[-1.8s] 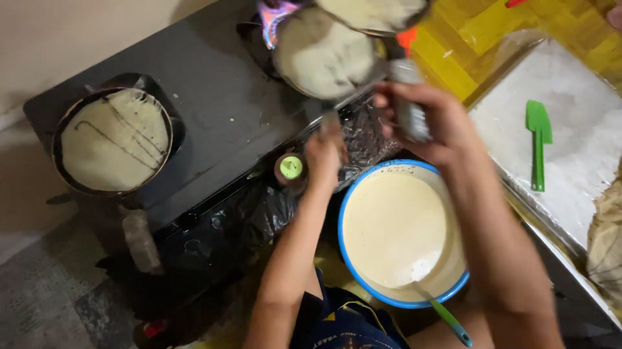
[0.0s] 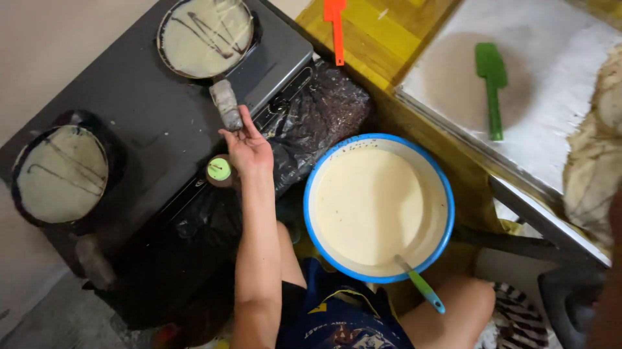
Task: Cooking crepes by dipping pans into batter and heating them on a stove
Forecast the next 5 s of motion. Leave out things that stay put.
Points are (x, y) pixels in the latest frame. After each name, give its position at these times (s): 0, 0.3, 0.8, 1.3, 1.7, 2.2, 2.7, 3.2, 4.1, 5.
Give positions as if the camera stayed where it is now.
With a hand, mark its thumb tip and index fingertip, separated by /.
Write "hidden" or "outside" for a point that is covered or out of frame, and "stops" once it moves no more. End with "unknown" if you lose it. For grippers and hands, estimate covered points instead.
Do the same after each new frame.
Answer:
crepe pan with wrapped handle: hidden (440, 104) (39, 245) (317, 224) (381, 249) (238, 197) (229, 212) (348, 223) (339, 190) (381, 232)
chocolate squeeze bottle with green cap: (222, 172) (222, 172) (226, 181) (359, 275) (422, 295) (345, 207) (278, 191) (225, 178) stops
ladle with green handle: (420, 283) (420, 283) (420, 283) (420, 283) (420, 283) (420, 283) (426, 268) (432, 253) (396, 244) (407, 256)
left hand: (218, 131)/(235, 118) (288, 185)/(322, 172) (173, 310)/(179, 319) (298, 301)/(289, 316) (346, 314)/(335, 322) (262, 303)/(259, 312) (259, 325)/(257, 324) (311, 281)/(293, 284) (313, 238)/(311, 252) (347, 261)/(341, 274)

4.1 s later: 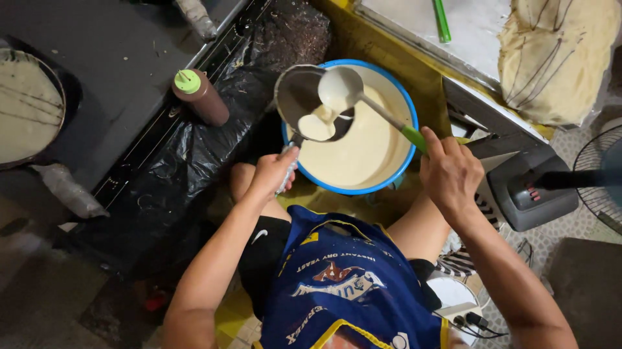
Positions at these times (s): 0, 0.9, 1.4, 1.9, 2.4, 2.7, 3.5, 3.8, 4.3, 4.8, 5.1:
crepe pan with wrapped handle: (313, 103) (356, 132) (382, 132) (402, 134) (351, 118) (332, 120) (368, 124) (342, 122) (343, 131) (314, 142) (201, 89)
crepe pan with wrapped handle: (27, 107) (27, 107) (27, 107) (27, 107) (27, 107) (27, 107) (27, 107) (27, 107) (27, 107) (27, 107) (3, 106)
ladle with green handle: (377, 110) (387, 123) (429, 126) (423, 121) (404, 159) (417, 134) (408, 97) (417, 148) (385, 181) hidden hidden
left hand: (297, 149)/(296, 167) (331, 163)/(327, 181) (341, 198)/(329, 205) (349, 203)/(342, 211) (302, 185)/(284, 186) (302, 186)/(285, 194) (319, 184)/(317, 195) (300, 184)/(283, 183) (300, 183)/(290, 179) (288, 211)/(320, 222) (245, 188)/(269, 181)
right hand: (429, 153)/(425, 128) (427, 174)/(430, 146) (459, 186)/(464, 161) (463, 180)/(466, 152) (432, 186)/(434, 175) (442, 187)/(448, 161) (453, 160)/(449, 135) (442, 190)/(444, 167) (405, 194)/(399, 196) (141, 181)/(144, 190) (10, 189)/(20, 189)

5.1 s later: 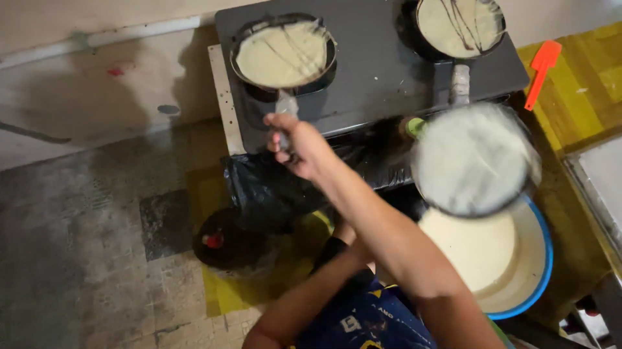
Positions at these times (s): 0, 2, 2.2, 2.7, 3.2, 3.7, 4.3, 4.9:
crepe pan with wrapped handle: (474, 160) hidden hidden (273, 67) stops
crepe pan with wrapped handle: (283, 54) outside outside (292, 144) (429, 223) (495, 286) (260, 134) (452, 245)
chocolate squeeze bottle with green cap: (408, 134) (408, 134) (408, 134) (408, 134) (510, 298) outside (392, 152) (392, 148)
ladle with green handle: hidden (504, 342) (504, 342) (504, 342) (504, 342) (504, 342) (504, 342) (504, 305)
left hand: (394, 233)/(411, 241) (359, 200)/(351, 192) (480, 267)/(481, 237) (305, 251)/(300, 253) (387, 281)/(371, 292) (434, 318)/(413, 322) (300, 258)/(300, 271) (403, 277)/(380, 275)
right hand: (270, 118)/(271, 121) outside (606, 277)/(567, 275) (389, 170)/(437, 140) (474, 293)/(496, 262) outside/(556, 347) (375, 164)/(408, 142) (509, 332)/(510, 330)

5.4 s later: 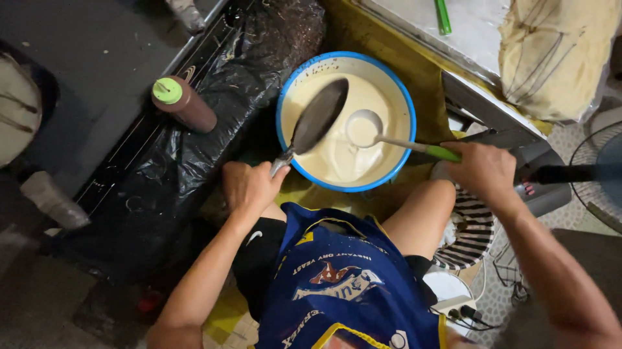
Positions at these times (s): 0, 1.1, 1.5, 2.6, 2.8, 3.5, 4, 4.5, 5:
crepe pan with wrapped handle: (185, 14) (185, 14) (185, 14) (185, 14) (185, 14) (185, 14) outside outside outside
crepe pan with wrapped handle: (320, 116) (325, 82) (356, 130) (351, 127) (343, 134) (343, 122) (292, 46) outside outside
ladle with green handle: (403, 143) (376, 124) (393, 125) (391, 164) (386, 170) (391, 178) (396, 184) stops
left hand: (287, 168)/(269, 178) (323, 161)/(325, 176) (329, 164)/(320, 182) (295, 176)/(285, 170) (287, 175)/(285, 163) (293, 179)/(286, 167) (273, 124)/(280, 141) outside/(201, 14) (189, 56)/(244, 61)
right hand: (446, 162)/(445, 148) (425, 170)/(422, 145) (422, 167)/(427, 147) (418, 185)/(418, 182) (414, 185)/(410, 193) (352, 132)/(352, 118) outside (450, 52)/(421, 46) (553, 99)/(576, 78)

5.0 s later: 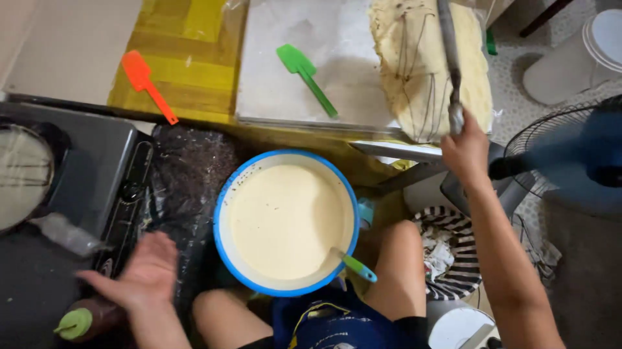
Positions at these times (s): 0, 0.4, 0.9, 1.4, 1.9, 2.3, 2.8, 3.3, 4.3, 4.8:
crepe pan with wrapped handle: (448, 44) (423, 43) (374, 52) outside outside (230, 345) outside outside (267, 307) (224, 322)
chocolate squeeze bottle with green cap: (92, 318) (92, 318) (92, 318) (92, 318) (206, 301) (333, 292) (272, 258) (121, 280) stops
ladle with green handle: (354, 265) (354, 265) (354, 265) (354, 265) (354, 265) (354, 265) (354, 265) (354, 265) (354, 265) (346, 225)
left hand: (84, 278)/(149, 242) (210, 306)/(252, 290) (283, 282)/(276, 265) outside outside (294, 336)/(296, 345) outside outside (274, 337)/(267, 348) (252, 332)/(239, 344)
right hand: (449, 139)/(458, 115) (454, 109)/(462, 86) (404, 122)/(406, 107) (147, 337)/(155, 311) (199, 321)/(203, 268) (322, 304)/(322, 269) (253, 266)/(270, 226) (152, 266)/(150, 240) (394, 246)/(399, 232) (384, 226)/(381, 223)

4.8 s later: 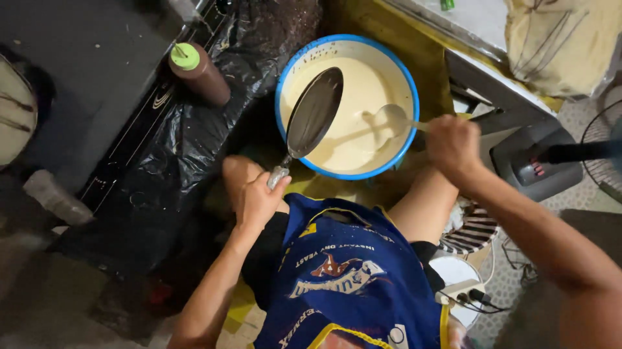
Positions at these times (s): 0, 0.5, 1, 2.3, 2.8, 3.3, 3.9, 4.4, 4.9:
crepe pan with wrapped handle: (315, 111) (322, 95) (308, 87) (373, 112) (384, 115) (353, 105) (345, 106) (311, 112) (153, 28)
crepe pan with wrapped handle: (14, 114) (14, 114) (14, 114) (14, 114) (14, 114) (14, 114) (14, 114) (14, 114) outside
ladle with green handle: (408, 123) (395, 121) (381, 73) (414, 111) (410, 95) (393, 149) (375, 164) hidden hidden
left hand: (289, 179)/(272, 186) (298, 145)/(291, 160) (287, 142)/(295, 160) (333, 176)/(327, 184) (333, 178)/(334, 189) (288, 161)/(281, 147) (285, 164)/(282, 155) (246, 181)/(243, 170) (213, 161)/(209, 162)
right hand: (440, 140)/(439, 137) (440, 154)/(444, 131) (428, 128)/(430, 98) (450, 167)/(455, 143) (441, 153)/(449, 129) (419, 173)/(417, 165) (392, 177)/(392, 178) (132, 189)/(143, 184) outside

